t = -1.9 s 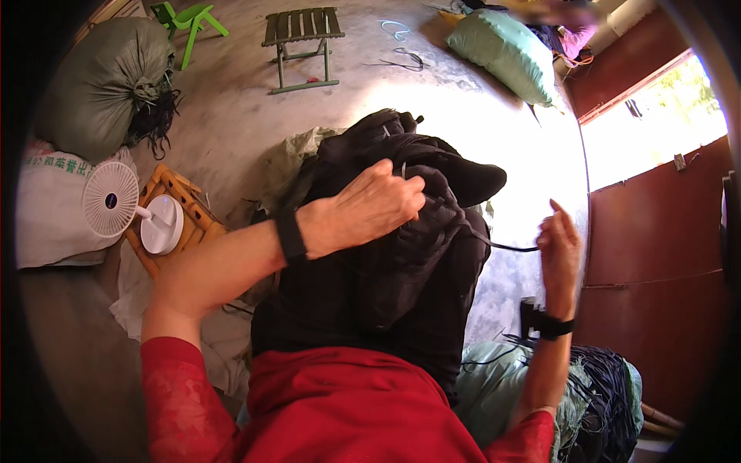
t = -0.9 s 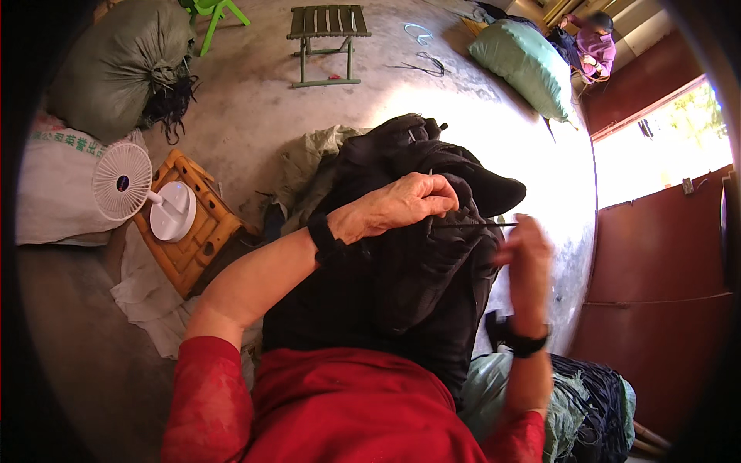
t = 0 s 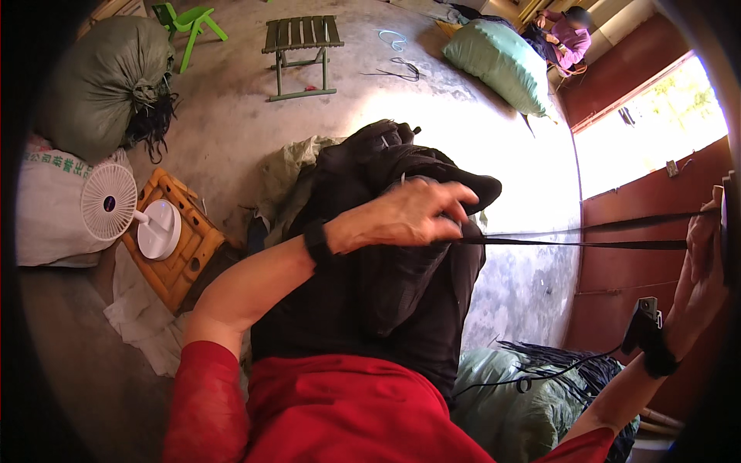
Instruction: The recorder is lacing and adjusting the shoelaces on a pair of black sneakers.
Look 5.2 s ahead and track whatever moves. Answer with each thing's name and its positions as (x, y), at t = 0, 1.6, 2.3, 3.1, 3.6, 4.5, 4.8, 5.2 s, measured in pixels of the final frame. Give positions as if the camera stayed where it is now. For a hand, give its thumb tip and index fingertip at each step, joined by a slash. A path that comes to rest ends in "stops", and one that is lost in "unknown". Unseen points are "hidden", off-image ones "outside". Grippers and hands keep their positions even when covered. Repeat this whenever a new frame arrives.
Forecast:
black shoelace: (556, 240) (423, 237) (438, 234) (428, 232) (446, 237) (439, 242) (440, 237) (505, 199)
left hand: (449, 227)/(465, 208) (392, 228)/(391, 222) (403, 226)/(401, 224) (398, 228)/(405, 220) (427, 247)/(441, 240) (426, 256)/(429, 253) (438, 258)/(435, 252) (444, 259)/(431, 238)
right hand: (724, 201)/(710, 185) (452, 243)/(458, 241) (457, 248)/(457, 254) (449, 246)/(456, 241) (446, 236)/(449, 232) (448, 240)/(459, 240) (439, 229)/(448, 230) (636, 71)/(629, 87)

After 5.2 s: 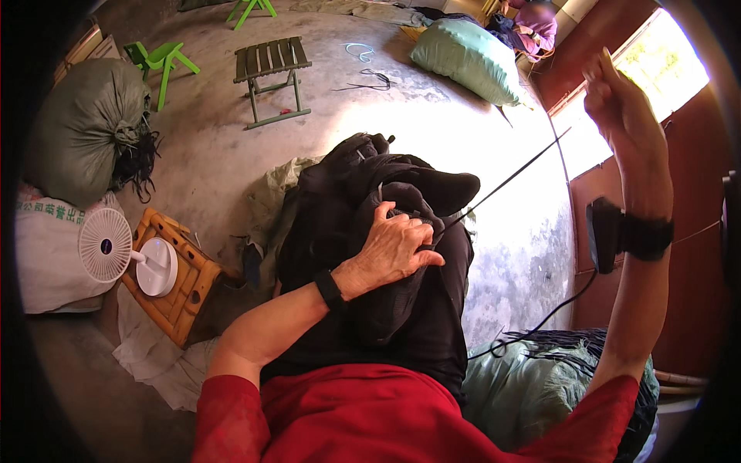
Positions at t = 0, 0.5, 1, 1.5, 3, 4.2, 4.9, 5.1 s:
black shoelace: (486, 197) (466, 243) (420, 225) (394, 231) (427, 232) (413, 243) stops
left hand: (437, 262)/(423, 243) (391, 239)/(407, 220) (385, 235)/(401, 226) (381, 234)/(381, 220) (389, 248)/(398, 242) (388, 241)/(394, 230) (397, 242)/(383, 242) (390, 231)/(381, 220)
right hand: (601, 51)/(596, 68) (538, 212)/(536, 209) (435, 220)/(429, 211) (400, 230)/(395, 227) (471, 240)/(467, 230) (429, 250)/(429, 245) (429, 247)/(432, 249) (450, 251)/(451, 255)

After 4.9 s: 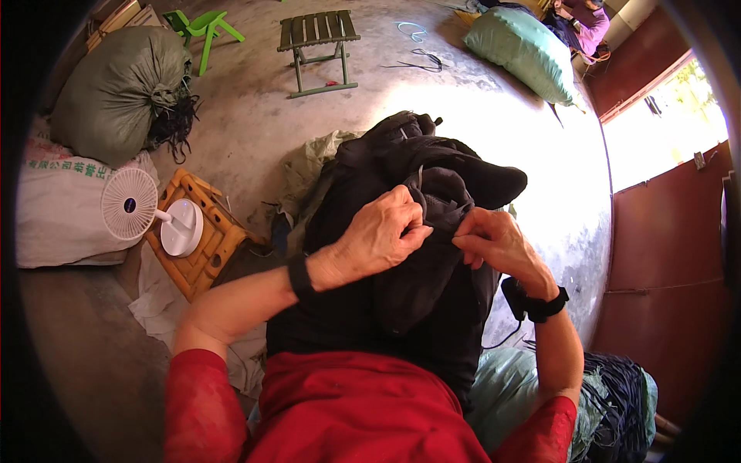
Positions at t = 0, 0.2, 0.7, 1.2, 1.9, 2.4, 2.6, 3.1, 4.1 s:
black sneaker: (425, 250) (428, 248) (425, 249) (400, 246) (430, 246) (429, 240) stops
black shoelace: (441, 231) (447, 234) (441, 231) (422, 215) (440, 229) (430, 240) (430, 243) (441, 227) (420, 225)
left hand: (424, 230)/(408, 228) (418, 217)/(409, 204) (400, 206)/(436, 201) (322, 199)/(342, 198) (415, 225)/(408, 216) (412, 272)/(406, 262) (411, 295)/(417, 265) (441, 250)/(435, 244) (392, 254)/(388, 247)
right hand: (458, 240)/(461, 242) (480, 247)/(481, 251) (483, 229)/(467, 213) (529, 277)/(522, 279) (452, 282)/(464, 252) (421, 295)/(455, 258) (420, 296)/(454, 259) (422, 294)/(456, 258) (446, 324)/(471, 292)

